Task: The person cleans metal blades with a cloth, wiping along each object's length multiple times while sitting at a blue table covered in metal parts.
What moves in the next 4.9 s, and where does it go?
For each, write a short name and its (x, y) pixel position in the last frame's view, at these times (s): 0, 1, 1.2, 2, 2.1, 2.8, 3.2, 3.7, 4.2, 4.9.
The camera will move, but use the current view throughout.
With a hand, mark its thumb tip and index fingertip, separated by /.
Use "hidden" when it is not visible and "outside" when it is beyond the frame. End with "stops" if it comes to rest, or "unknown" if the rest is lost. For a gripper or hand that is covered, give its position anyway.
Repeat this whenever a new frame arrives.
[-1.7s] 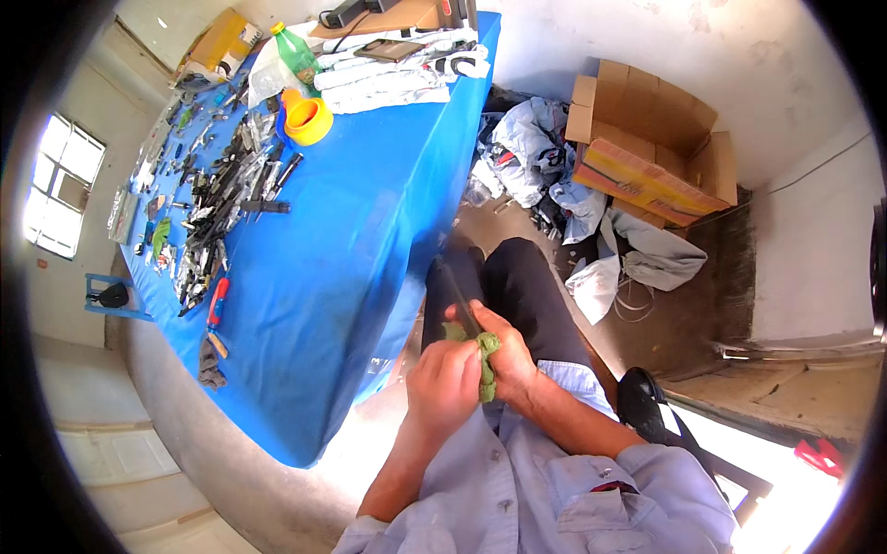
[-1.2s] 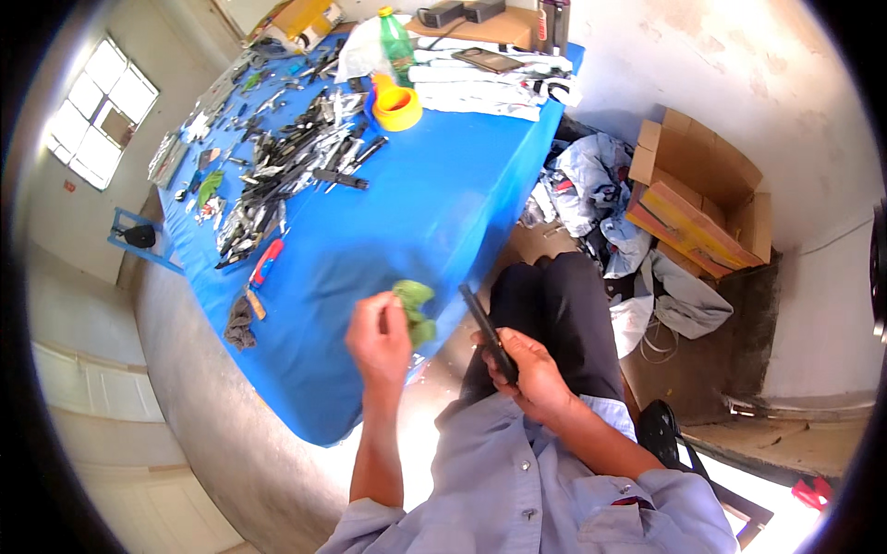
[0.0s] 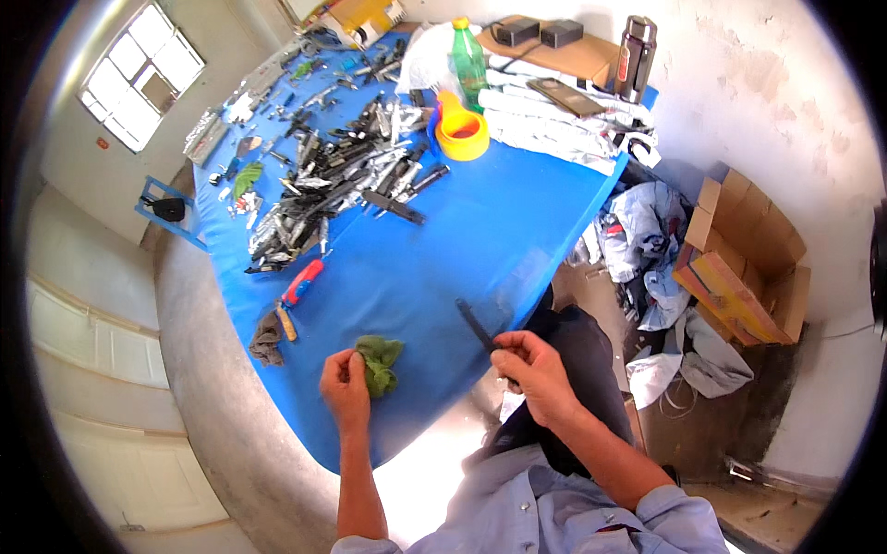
green cloth: (378, 363) (449, 352) (480, 367) (476, 353) (461, 341) (467, 363) (440, 346) (458, 351) (482, 377) (482, 382)
black metal blade: (486, 341) (472, 353) (466, 344) (458, 332) (474, 355) (471, 364) (469, 365) (469, 370) (451, 351) (446, 352)
left hand: (353, 354)/(355, 355) (432, 341)/(432, 335) (470, 358)/(472, 351) (465, 344)/(465, 342) (451, 327)/(450, 326) (457, 351)/(457, 349) (424, 334)/(424, 334) (443, 339)/(443, 339) (471, 364)/(471, 363) (470, 366)/(469, 366)
right hand: (492, 354)/(495, 342) (481, 367)/(474, 375) (484, 364)/(481, 375) (478, 365)/(482, 378) (475, 366)/(477, 379) (475, 381)/(470, 393) (472, 384)/(469, 380) (475, 390)/(476, 371) (479, 392)/(481, 371) (482, 389)/(481, 375)

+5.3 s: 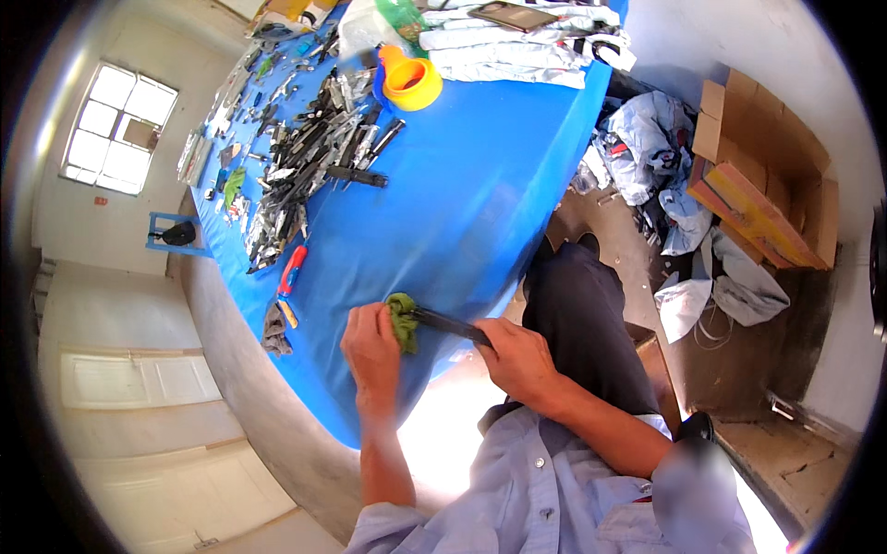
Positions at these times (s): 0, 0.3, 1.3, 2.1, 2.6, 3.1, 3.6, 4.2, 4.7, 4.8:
green cloth: (402, 320) (363, 301) (396, 262) (401, 258) (394, 263) stops
black metal blade: (449, 325) (474, 302) (336, 322) hidden hidden hidden hidden hidden hidden hidden
black metal blade with pointed tip: (358, 176) (358, 176) (358, 176) (358, 176) (358, 176) (358, 176) (358, 176) (367, 176) (416, 209) (437, 231)
left hand: (383, 309)/(383, 309) (337, 299)/(340, 295) (377, 232)/(372, 243) (382, 236)/(377, 244) (376, 236)/(372, 241) stops
right hand: (479, 345)/(478, 331) (486, 329)/(485, 314) (350, 337)/(354, 327) (342, 302)/(334, 295) (411, 251)/(407, 245) (413, 249)/(409, 243) (409, 248)/(407, 242) (395, 186)/(394, 168) (445, 227)/(455, 210) (469, 260)/(480, 241)

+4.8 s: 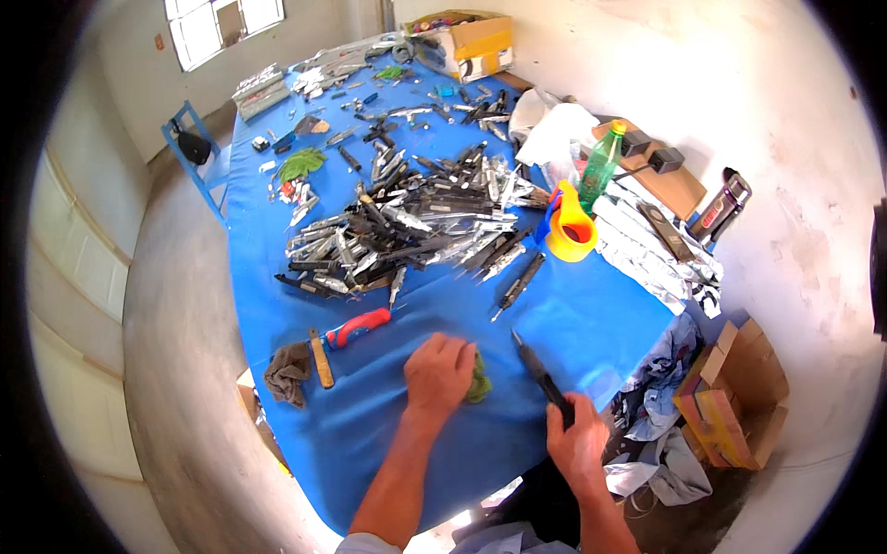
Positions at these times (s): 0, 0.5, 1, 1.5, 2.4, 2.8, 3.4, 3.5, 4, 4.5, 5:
green cloth: (477, 379) (465, 376) (450, 369) (456, 386) (533, 426) (528, 408) (527, 411) (529, 413) (537, 420) (507, 406) (533, 412)
black metal blade with pointed tip: (545, 379) (547, 423) (540, 416) (548, 423) (534, 429) (533, 430) (533, 423) (532, 431) (537, 432) (536, 424) (534, 433)
left hand: (470, 346)/(463, 348) (457, 347)/(450, 351) (450, 343)/(438, 346) (460, 396)/(455, 376) (537, 428)/(535, 423) (533, 405)/(528, 405) (534, 406)/(525, 402) (535, 407)/(526, 404) (541, 420)/(538, 420) (510, 405)/(504, 403) (540, 415)/(538, 410)
right hand: (550, 410)/(565, 399) (545, 452)/(561, 435) (541, 445)/(554, 424) (551, 449)/(561, 431) (536, 455)/(540, 453) stops

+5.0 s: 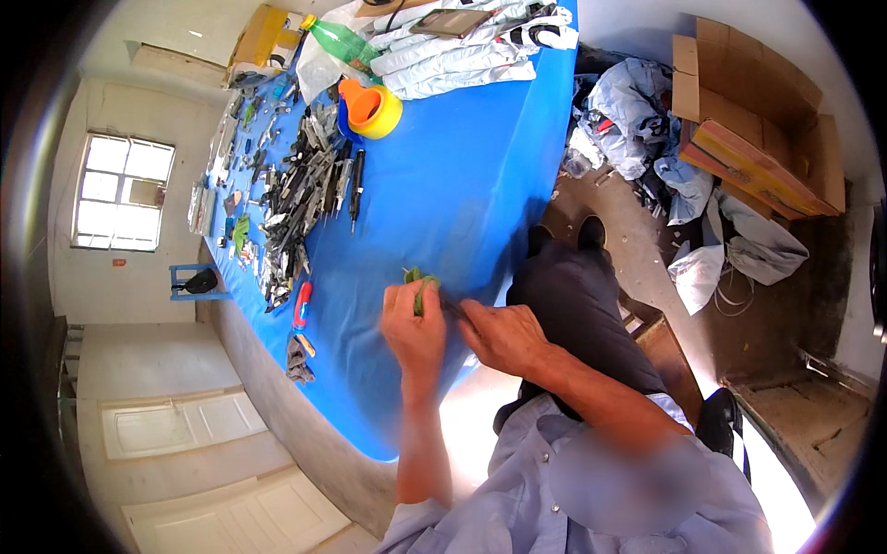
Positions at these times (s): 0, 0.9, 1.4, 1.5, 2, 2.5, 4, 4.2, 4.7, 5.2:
green cloth: (419, 289) (419, 286) (425, 311) (422, 314) (430, 325) (436, 322) (413, 319) (409, 282) (442, 302) (410, 274)
black metal blade with pointed tip: (449, 303) (448, 298) (446, 296) (448, 297) (448, 295) (448, 294) (448, 294) (446, 298) (438, 288) (440, 291)
left hand: (429, 287)/(426, 284) (420, 284)/(417, 278) (439, 304)/(425, 285) (437, 306)/(423, 286) (423, 300)/(419, 289) (428, 296)/(422, 287) (403, 299)/(394, 290) (411, 276)/(406, 268) (452, 314)/(449, 302) (407, 263)/(404, 262)

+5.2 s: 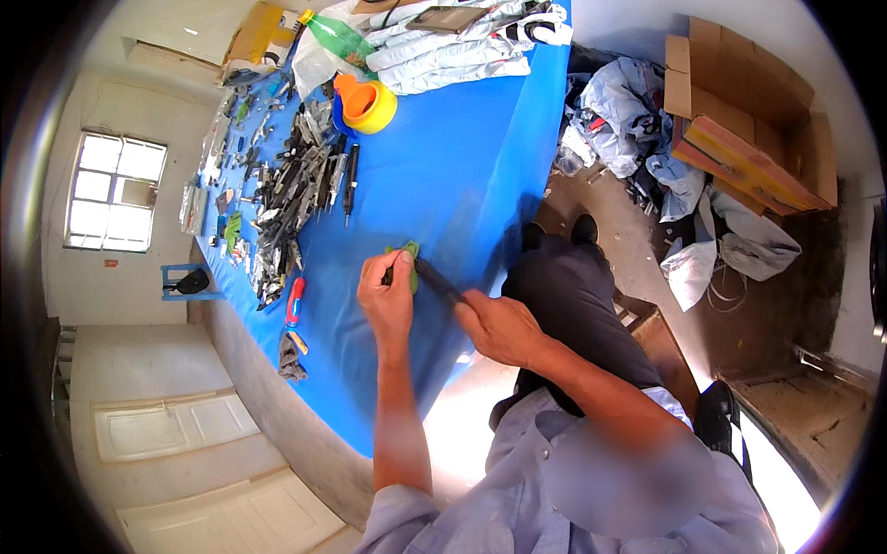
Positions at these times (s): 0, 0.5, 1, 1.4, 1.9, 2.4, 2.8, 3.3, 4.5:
green cloth: (407, 266) (438, 294) (415, 278) (437, 305) (418, 280) (417, 275) (415, 301) hidden (415, 305)
black metal blade with pointed tip: (438, 283) (445, 276) (442, 288) (443, 289) (443, 295) (443, 295) (440, 294) (424, 286) (442, 302)
left hand: (404, 255)/(401, 254) (440, 290)/(437, 290) (408, 266)/(407, 264) (429, 292)/(429, 290) (420, 289)/(421, 287) (419, 282)/(421, 276) (414, 289)/(414, 285) (454, 306)/(454, 304) (411, 281)/(409, 280)
right hand: (459, 309)/(471, 316) (469, 298)/(475, 309) (466, 307)/(472, 315) (465, 314)/(477, 315) (462, 323)/(480, 319) (461, 322)/(478, 320) (463, 320)/(479, 318) stops

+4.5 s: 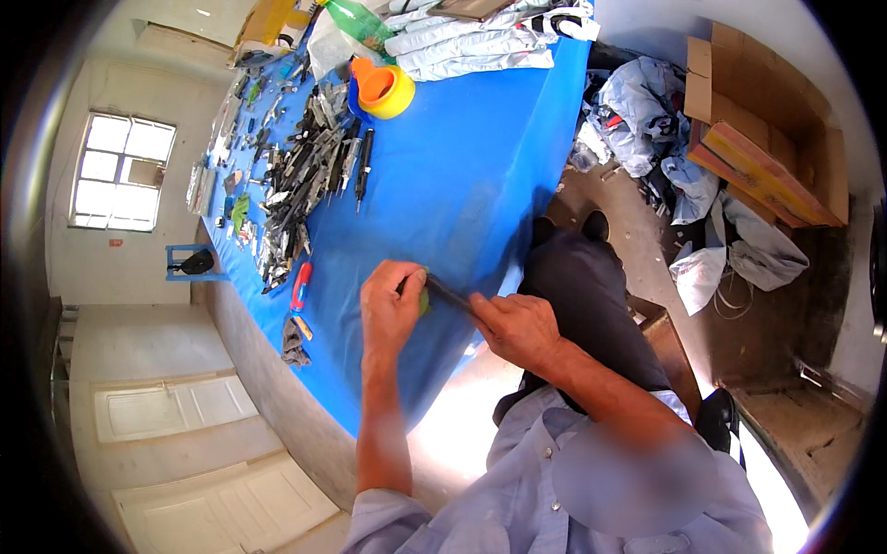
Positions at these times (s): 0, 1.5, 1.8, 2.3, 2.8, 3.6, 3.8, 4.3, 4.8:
green cloth: (423, 298) (466, 294) (446, 294) (487, 309) (475, 297) (444, 287) (446, 288) (442, 281) (434, 289)
black metal blade with pointed tip: (450, 295) (466, 275) (471, 280) (474, 276) (476, 280) (476, 284) (463, 278) (471, 286) (470, 284)
left hand: (419, 274)/(418, 272) (467, 292)/(464, 290) (438, 283)/(434, 282) (481, 301)/(478, 300) (471, 289)/(468, 288) (434, 281)/(434, 282) (432, 279)/(432, 279) (430, 265)/(427, 268) (423, 280)/(420, 281)
right hand: (476, 319)/(478, 307) (490, 291)/(490, 310) (495, 288)/(481, 302) (500, 281)/(496, 299) (496, 289)/(492, 305) (497, 288)/(492, 309) (486, 286)/(482, 306) (484, 310)/(495, 317) (488, 307)/(495, 319)

